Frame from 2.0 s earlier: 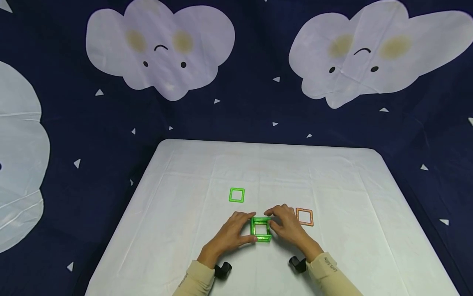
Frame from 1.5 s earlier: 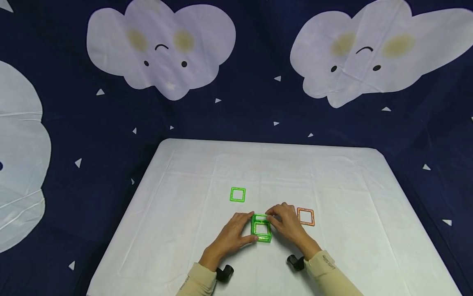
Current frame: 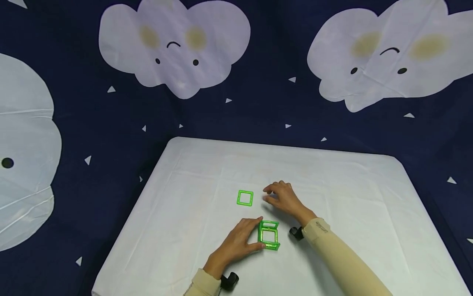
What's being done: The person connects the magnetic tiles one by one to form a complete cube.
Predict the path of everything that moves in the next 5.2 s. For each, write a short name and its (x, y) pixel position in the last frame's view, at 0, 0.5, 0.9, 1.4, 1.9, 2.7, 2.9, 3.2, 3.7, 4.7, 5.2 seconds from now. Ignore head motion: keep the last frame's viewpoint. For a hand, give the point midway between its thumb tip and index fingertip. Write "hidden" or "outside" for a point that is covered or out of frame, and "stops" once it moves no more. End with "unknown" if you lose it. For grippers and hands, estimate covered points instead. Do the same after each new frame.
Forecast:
green square magnetic tile: (245, 198) (245, 198) (244, 197) (245, 197) (248, 196) (258, 195) (264, 194) (272, 197) (284, 204) (292, 223) (286, 232)
right hand: (264, 196) (255, 194) (250, 196) (251, 197) (255, 197) (267, 195) (273, 195) (280, 199) (292, 208) (298, 229) (293, 237)

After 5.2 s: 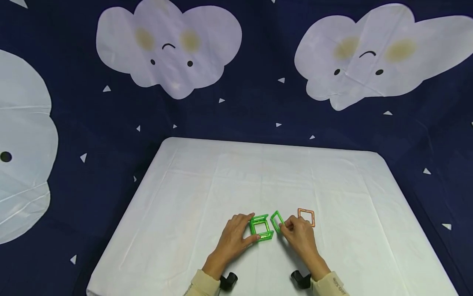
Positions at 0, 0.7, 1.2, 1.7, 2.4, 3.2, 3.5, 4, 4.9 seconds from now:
right hand: (284, 227) (279, 230) (276, 229) (275, 227) (299, 219) (315, 217) (313, 217) stops

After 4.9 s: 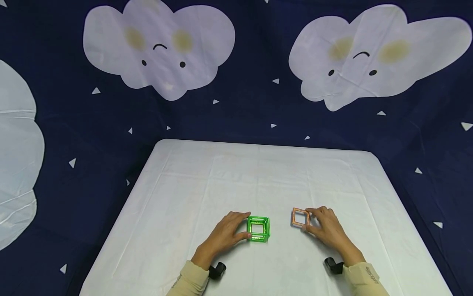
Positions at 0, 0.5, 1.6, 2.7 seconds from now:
orange square magnetic tile: (300, 218) (292, 214) (264, 220) (258, 224)
right hand: (306, 220) (297, 216) (269, 222) (263, 226)

